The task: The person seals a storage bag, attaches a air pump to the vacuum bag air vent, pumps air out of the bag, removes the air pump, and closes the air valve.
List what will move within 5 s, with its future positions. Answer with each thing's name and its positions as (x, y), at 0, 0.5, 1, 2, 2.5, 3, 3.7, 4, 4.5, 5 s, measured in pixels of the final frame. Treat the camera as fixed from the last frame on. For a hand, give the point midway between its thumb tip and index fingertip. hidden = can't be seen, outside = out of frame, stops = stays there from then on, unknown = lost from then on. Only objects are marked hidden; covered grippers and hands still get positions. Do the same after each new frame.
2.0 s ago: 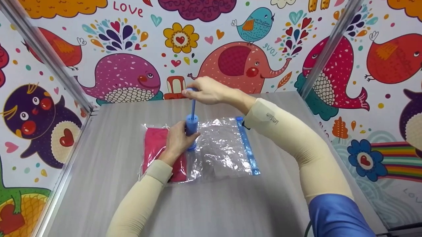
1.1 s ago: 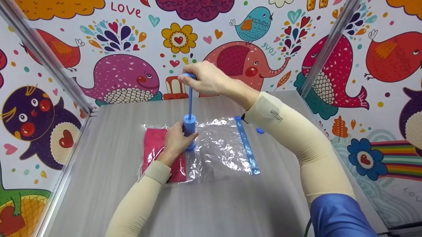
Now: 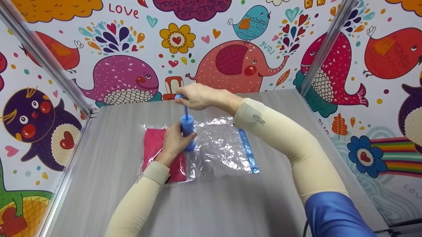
right hand: (179, 105) (180, 116) (182, 120) (179, 97) (177, 85) (177, 84) (176, 95) (178, 106) (180, 119) (178, 121)

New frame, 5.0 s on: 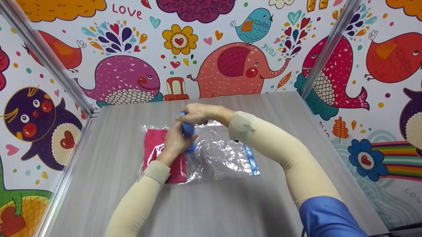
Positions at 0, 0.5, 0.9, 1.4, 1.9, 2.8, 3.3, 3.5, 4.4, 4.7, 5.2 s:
right hand: (180, 122) (181, 104) (177, 90) (178, 85) (178, 94) (179, 123) (179, 122) (179, 117) (183, 80) (184, 79) (181, 83)

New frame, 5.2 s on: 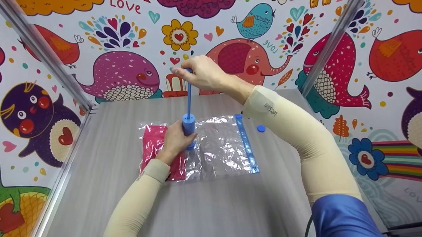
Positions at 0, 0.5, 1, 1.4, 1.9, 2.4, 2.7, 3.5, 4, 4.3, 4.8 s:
right hand: (181, 80) (180, 94) (179, 111) (182, 121) (182, 121) (186, 96) (187, 84) (186, 84) (181, 102) (181, 111) (183, 122)

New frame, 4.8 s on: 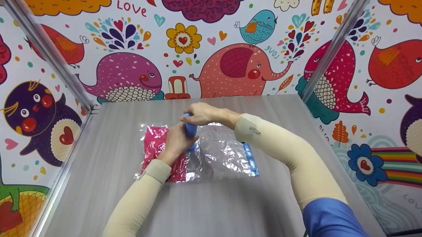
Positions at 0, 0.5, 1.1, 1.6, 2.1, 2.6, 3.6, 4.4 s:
right hand: (185, 124) (185, 123) (188, 104) (184, 90) (183, 90) (182, 94) (179, 122) (181, 109)

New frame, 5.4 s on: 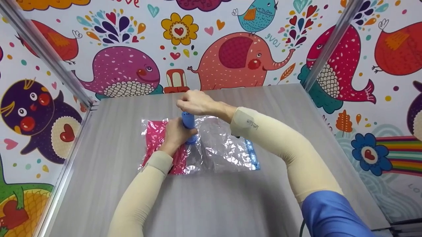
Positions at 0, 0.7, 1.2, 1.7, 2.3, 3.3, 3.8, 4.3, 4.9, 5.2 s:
left hand: (192, 130) (192, 130) (194, 131) (195, 131) (195, 130) (193, 131) (194, 131) (193, 133) (180, 144) (180, 145)
right hand: (182, 111) (182, 112) (185, 102) (185, 97) (185, 98) (182, 113) (186, 118) (191, 120) stops

